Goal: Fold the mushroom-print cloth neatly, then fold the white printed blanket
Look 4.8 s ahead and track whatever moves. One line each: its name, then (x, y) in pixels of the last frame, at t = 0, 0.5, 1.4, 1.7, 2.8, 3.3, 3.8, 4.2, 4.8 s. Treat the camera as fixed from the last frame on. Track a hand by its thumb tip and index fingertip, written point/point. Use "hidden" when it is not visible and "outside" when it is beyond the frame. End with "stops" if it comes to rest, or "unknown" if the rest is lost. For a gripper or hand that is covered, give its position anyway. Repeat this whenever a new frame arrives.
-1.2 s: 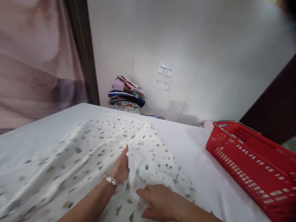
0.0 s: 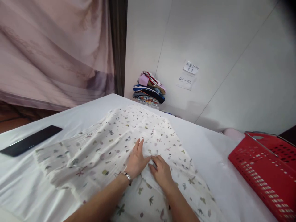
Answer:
white printed cloth: (129, 157) (133, 158) (127, 161) (128, 164) stops
left hand: (148, 156)/(143, 140) (137, 158)/(139, 147) (137, 152)/(136, 145) (139, 153)/(139, 144) (142, 157)/(143, 150) (143, 156)/(143, 154) (145, 156)/(143, 156) (144, 155)/(144, 156) (146, 157)/(146, 156)
right hand: (151, 166)/(150, 159) (160, 157)/(158, 159) (149, 148)/(147, 150) (144, 158)/(141, 158) (147, 162)/(144, 157) (146, 159)/(144, 160) (146, 161)/(144, 162) (144, 162)/(143, 163) (148, 161)/(146, 164)

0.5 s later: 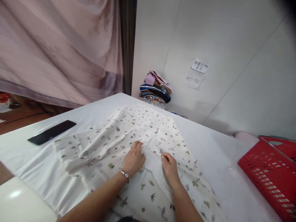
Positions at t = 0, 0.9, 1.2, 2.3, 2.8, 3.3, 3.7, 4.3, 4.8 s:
white printed cloth: (136, 154) (131, 157) (132, 159) stops
left hand: (140, 155)/(143, 145) (141, 149)/(140, 142) (142, 150)/(143, 142) (145, 154)/(147, 147) (146, 153)/(146, 151) (148, 153)/(146, 152) (147, 152)/(147, 152) (149, 154)/(149, 153) (147, 155)/(149, 156)
right hand: (163, 156)/(161, 157) (153, 146)/(150, 148) (148, 155)/(144, 154) (150, 159)/(147, 154) (149, 156)/(147, 157) (149, 158)/(147, 159) (147, 159)/(146, 160) (151, 158)/(149, 161) (152, 158)/(150, 159)

